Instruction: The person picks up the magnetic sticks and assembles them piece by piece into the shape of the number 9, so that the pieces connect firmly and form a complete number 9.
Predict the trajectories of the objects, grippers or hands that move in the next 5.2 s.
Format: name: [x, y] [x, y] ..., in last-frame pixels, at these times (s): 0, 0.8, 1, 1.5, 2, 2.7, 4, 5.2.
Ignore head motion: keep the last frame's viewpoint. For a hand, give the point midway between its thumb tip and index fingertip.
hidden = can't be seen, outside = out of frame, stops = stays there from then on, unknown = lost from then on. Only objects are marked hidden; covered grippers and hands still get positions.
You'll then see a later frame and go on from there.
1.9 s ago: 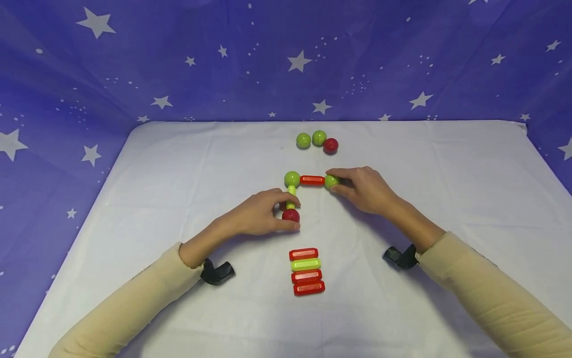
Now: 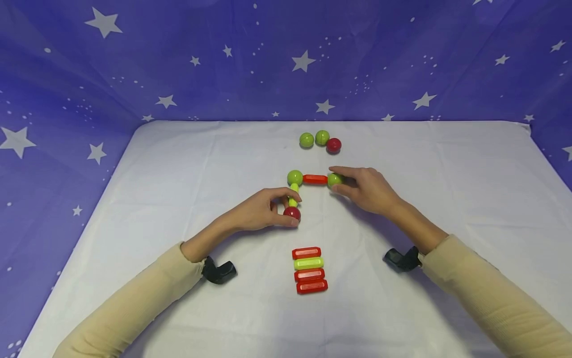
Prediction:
red magnetic stick: [307, 253] [307, 253] [307, 253] [306, 253] [320, 242] [322, 239] [313, 217] [313, 217]
right hand: [331, 180] [319, 222] [312, 237] [310, 247] [322, 241] [323, 240] [316, 219] [316, 220]

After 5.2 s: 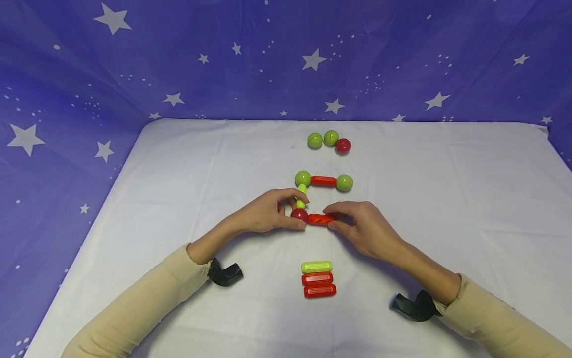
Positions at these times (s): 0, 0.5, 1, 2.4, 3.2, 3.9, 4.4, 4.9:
red magnetic ball: [342, 146] [342, 146] [342, 146] [343, 146] [344, 147] [346, 162] [344, 191] [344, 216]
right hand: [325, 223] [332, 209] [349, 153] [343, 145] [344, 147] [346, 163] [345, 193] [344, 220]

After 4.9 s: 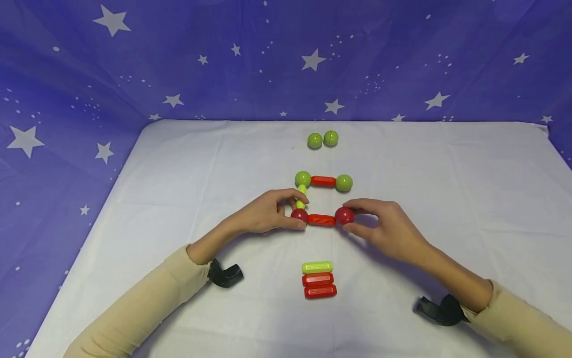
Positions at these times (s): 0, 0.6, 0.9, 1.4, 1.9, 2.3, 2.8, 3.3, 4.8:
lime green magnetic stick: [317, 267] [317, 267] [317, 267] [317, 267] [317, 267] [317, 267] [317, 267] [317, 267] [347, 254]
right hand: [344, 221] [345, 227] [345, 229] [344, 228] [344, 227] [344, 226] [346, 226] [342, 237] [348, 255]

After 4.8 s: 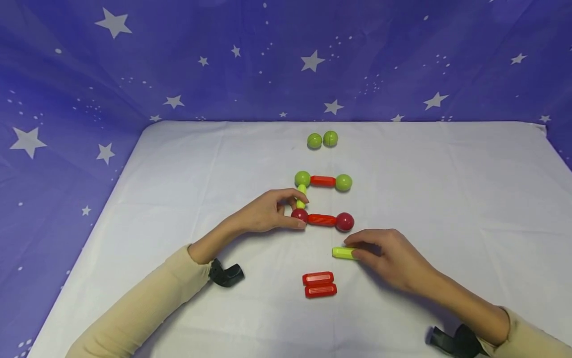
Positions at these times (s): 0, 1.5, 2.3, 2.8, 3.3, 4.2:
lime green magnetic stick: [347, 254] [359, 221] [354, 208] [348, 198] [346, 200] [343, 202]
right hand: [347, 254] [355, 223] [349, 207] [345, 196] [342, 199] [340, 202]

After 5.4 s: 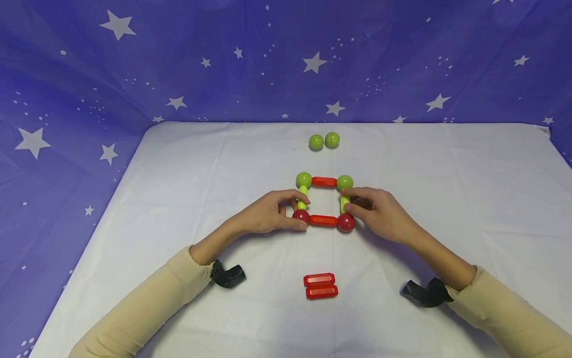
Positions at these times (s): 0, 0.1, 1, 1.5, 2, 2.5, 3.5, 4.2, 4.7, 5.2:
red magnetic stick: [319, 279] [319, 279] [319, 279] [319, 279] [319, 280] [321, 278] [348, 260] [348, 255] [349, 251] [351, 249]
right hand: [342, 203] [343, 204] [351, 217] [336, 252] [320, 276] [319, 277] [343, 262] [342, 258] [343, 254] [345, 252]

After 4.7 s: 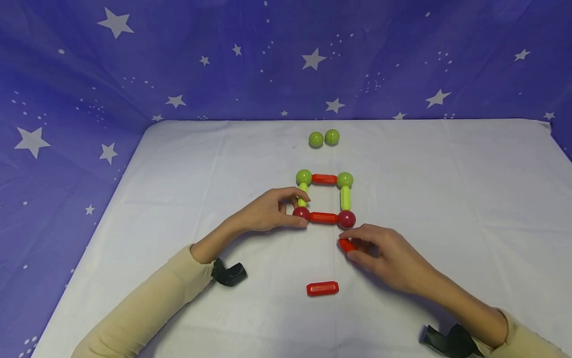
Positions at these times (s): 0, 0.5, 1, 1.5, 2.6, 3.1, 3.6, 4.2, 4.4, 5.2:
right hand: [343, 251] [345, 249] [344, 250] [344, 248] [342, 250] [342, 252] [341, 252] [354, 215] [354, 189] [331, 131]

